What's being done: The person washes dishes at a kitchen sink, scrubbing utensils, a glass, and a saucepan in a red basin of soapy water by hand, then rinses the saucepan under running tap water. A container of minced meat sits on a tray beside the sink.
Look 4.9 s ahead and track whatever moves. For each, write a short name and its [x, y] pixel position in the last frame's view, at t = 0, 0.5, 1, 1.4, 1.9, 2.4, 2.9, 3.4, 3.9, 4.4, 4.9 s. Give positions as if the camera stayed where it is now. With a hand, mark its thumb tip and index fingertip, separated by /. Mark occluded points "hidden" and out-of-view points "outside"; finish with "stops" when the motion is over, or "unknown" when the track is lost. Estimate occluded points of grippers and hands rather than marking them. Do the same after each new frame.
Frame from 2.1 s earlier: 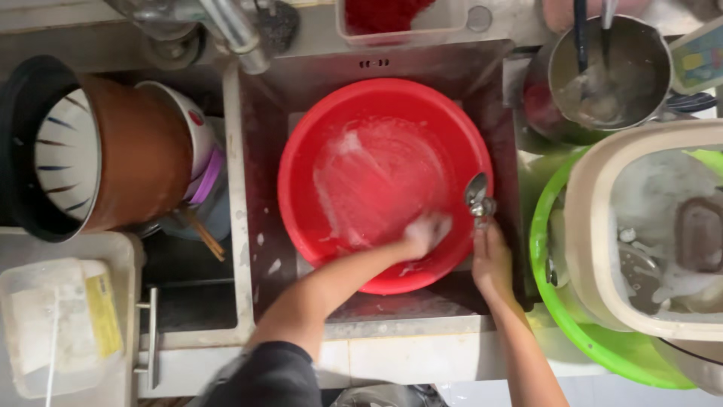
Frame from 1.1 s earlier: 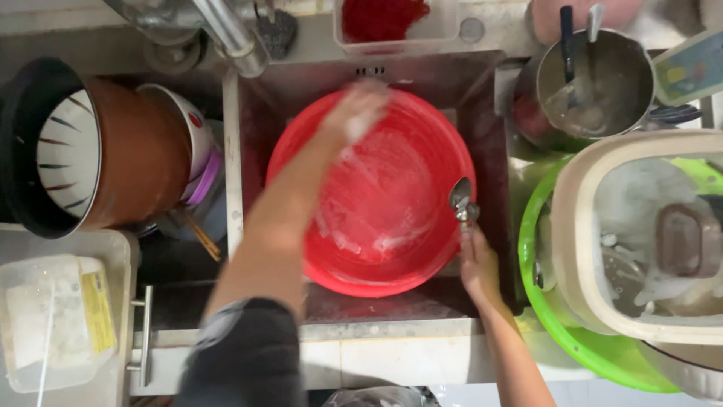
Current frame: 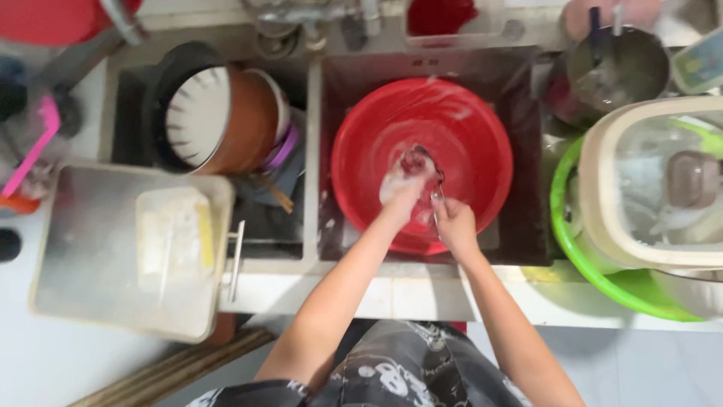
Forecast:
soapy red mesh scrubber: [408, 168] [383, 147] [377, 160] [396, 193] [394, 176] [403, 198] [409, 184] [405, 182] [395, 200] [394, 166] [400, 178]
steel tablespoon: [433, 172] [409, 193] [411, 201] [407, 166] [407, 160] [416, 185] [426, 210] [427, 211] [417, 204] stops
small steel measuring scoop: [438, 199] [411, 204] [420, 223] [424, 214] [421, 213] [432, 209] [418, 220] [423, 195] [399, 193] [373, 204] [415, 179]
left hand: [424, 161]/[418, 164] [398, 150]/[392, 142] [395, 154]/[394, 152] [412, 170]/[410, 175] [418, 168]/[417, 176] [412, 174]/[407, 174] [417, 183]/[413, 171] [417, 186]/[414, 166] [396, 208]/[416, 185] [405, 165]/[409, 151] [406, 166]/[409, 167]
right hand: [435, 199]/[431, 212] [423, 206]/[421, 213] [434, 223]/[432, 232] [426, 215]/[424, 223] [428, 214]/[426, 224] [448, 205]/[441, 213] [433, 204]/[435, 205] [448, 192]/[454, 193] [442, 184]/[448, 185] [417, 190]/[422, 189] [428, 196]/[424, 198]

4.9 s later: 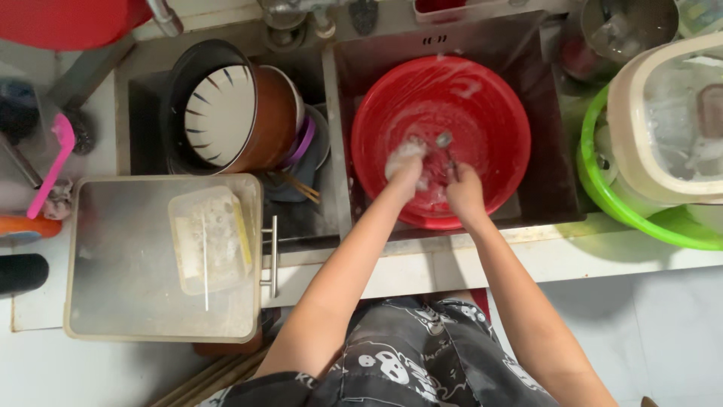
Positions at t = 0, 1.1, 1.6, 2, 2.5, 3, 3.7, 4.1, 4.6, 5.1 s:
soapy red mesh scrubber: [416, 159] [407, 166] [426, 161] [425, 138] [403, 152] [421, 159] [414, 166] [426, 158] [401, 150] [407, 145]
small steel measuring scoop: [446, 148] [467, 150] stops
dark-handled baby spoon: hidden outside [632, 5] [472, 153] [444, 164] [470, 165] [471, 136] [455, 127] [438, 152] [437, 167]
left hand: [420, 146]/[423, 148] [419, 150]/[415, 151] [410, 138]/[429, 139] [433, 119]/[435, 124] [398, 122]/[409, 135] [433, 167]/[437, 165] [399, 132]/[409, 143] [400, 138]/[417, 142] [385, 137]/[399, 134] [421, 136]/[399, 130]
right hand: [447, 173]/[443, 175] [571, 10]/[595, 4] [601, 15]/[598, 20] [475, 155]/[466, 146] [461, 178]/[454, 187] [494, 169]/[488, 177] [478, 157]/[462, 159] [456, 144]/[450, 150] [455, 169]/[448, 180] [447, 186]/[442, 196]

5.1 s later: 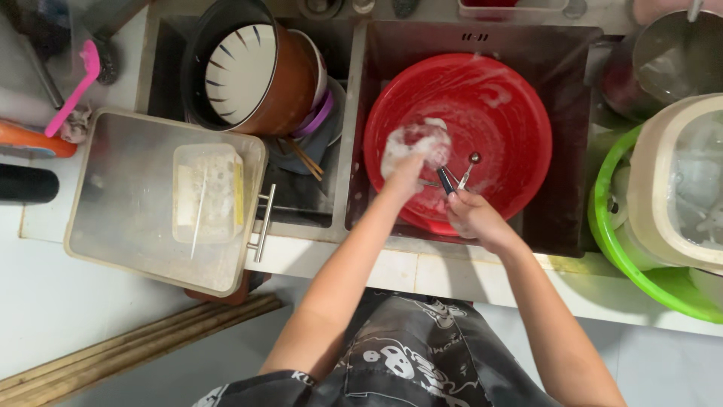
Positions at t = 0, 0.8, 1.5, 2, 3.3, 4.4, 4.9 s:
soapy red mesh scrubber: [420, 145] [414, 149] [429, 160] [394, 158] [382, 182] [433, 147] [399, 145]
dark-handled baby spoon: [443, 175] [444, 152] [454, 146] [450, 124] stops
small clear glass jar: [662, 77] [662, 77] [662, 77] [662, 77] [703, 49] [444, 156] [438, 160]
left hand: [436, 140]/[416, 128] [405, 136]/[417, 140] [445, 156]/[437, 158] [412, 150]/[405, 152] [401, 177]/[387, 173] [454, 134]/[445, 128] [391, 133]/[400, 131]
right hand: [450, 196]/[443, 205] [460, 183]/[453, 195] [451, 187]/[444, 190] [502, 143]/[500, 132] [718, 65]/[707, 70] [447, 163]/[437, 163] [464, 172]/[469, 166]

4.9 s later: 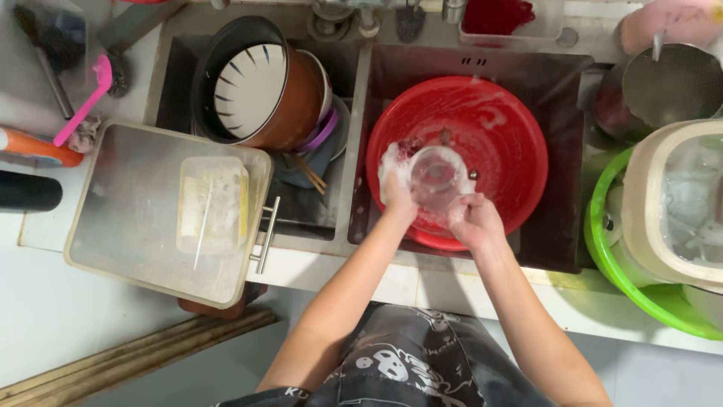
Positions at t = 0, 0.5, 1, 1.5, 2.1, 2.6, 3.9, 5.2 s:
soapy red mesh scrubber: [400, 162] [452, 155] [426, 183] [452, 168] [465, 190] [467, 159] [454, 183] [470, 187]
small clear glass jar: [438, 177] [466, 159] [445, 184] [460, 182] [467, 185] [477, 160] [484, 190] [475, 180]
left hand: [392, 150]/[400, 148] [471, 163]/[446, 136] [439, 143]/[447, 154] [460, 165]/[436, 152] [452, 192]/[469, 176] [480, 183]/[484, 172] [463, 165]/[453, 166] [490, 195]/[485, 191]
right hand: [463, 189]/[467, 184] [469, 183]/[473, 176] [468, 196]/[462, 188] [482, 157]/[459, 160] [483, 159]/[446, 168] [499, 134]/[483, 134] [492, 180]/[494, 174] [503, 161]/[472, 161]

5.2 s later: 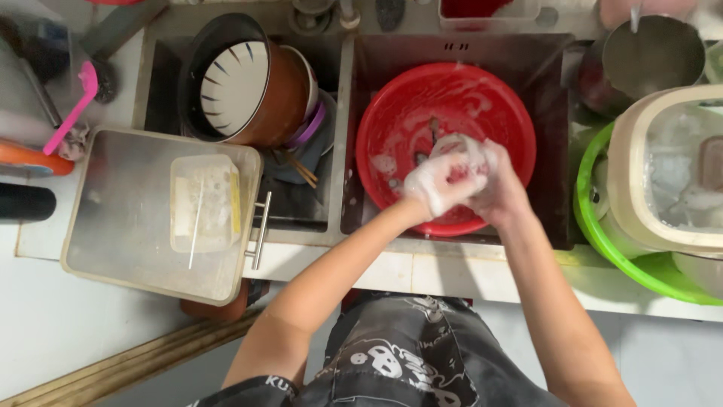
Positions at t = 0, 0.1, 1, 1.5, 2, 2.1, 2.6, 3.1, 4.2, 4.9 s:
soapy red mesh scrubber: [458, 170] [454, 177] [439, 164] [441, 160] [465, 150] [467, 153] [447, 155] [430, 196] [409, 174] [403, 193]
small clear glass jar: [461, 162] [468, 166] [450, 161] [462, 159] [472, 157] [475, 165] [458, 156] [461, 148] [451, 148] [480, 159]
left hand: [477, 177]/[472, 173] [475, 194]/[463, 186] [445, 165]/[449, 159] [430, 168]/[433, 147] [476, 198]/[487, 162] [474, 230]/[490, 187] [464, 169]/[460, 160] [453, 193]/[470, 163] [410, 137]/[419, 149] [414, 173]/[416, 186]
right hand: [488, 142]/[459, 145] [488, 142]/[456, 149] [472, 139]/[461, 134] [492, 131]/[453, 138] [501, 130]/[463, 144] [503, 135]/[470, 142] [491, 134]/[468, 133] [478, 136]/[472, 132] [451, 168]/[440, 154] [468, 177]/[476, 172]

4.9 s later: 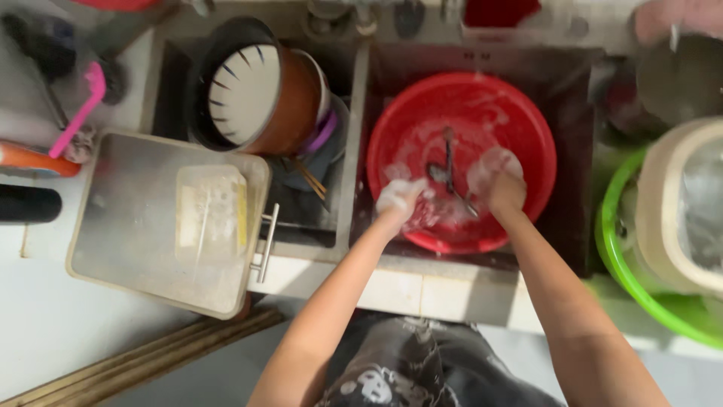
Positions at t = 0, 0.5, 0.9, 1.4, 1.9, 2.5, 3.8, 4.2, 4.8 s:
soapy red mesh scrubber: [413, 205] [404, 217] [411, 206] [394, 215] [403, 208] [409, 162] [402, 164] [390, 144] [416, 172]
small clear glass jar: [495, 173] [469, 163] stops
long steel spoon: [674, 36] [674, 36] [674, 36] [678, 29] [666, 98] [444, 180] [426, 192] [430, 183] [423, 164]
left hand: [425, 184]/[427, 198] [409, 191]/[410, 201] [412, 177]/[419, 186] [394, 185]/[404, 188] [388, 179]/[402, 180] [426, 133]/[427, 135] [417, 148]/[413, 145] [412, 130]/[403, 123] [428, 161]/[425, 161]
right hand: [480, 189]/[490, 184] [470, 163]/[481, 147] [633, 37]/[695, 25] [631, 43]/[707, 26] [685, 92]/[685, 83] [465, 194]/[451, 196] [435, 200]/[430, 212] [446, 201]/[441, 211] [431, 190]/[424, 203]

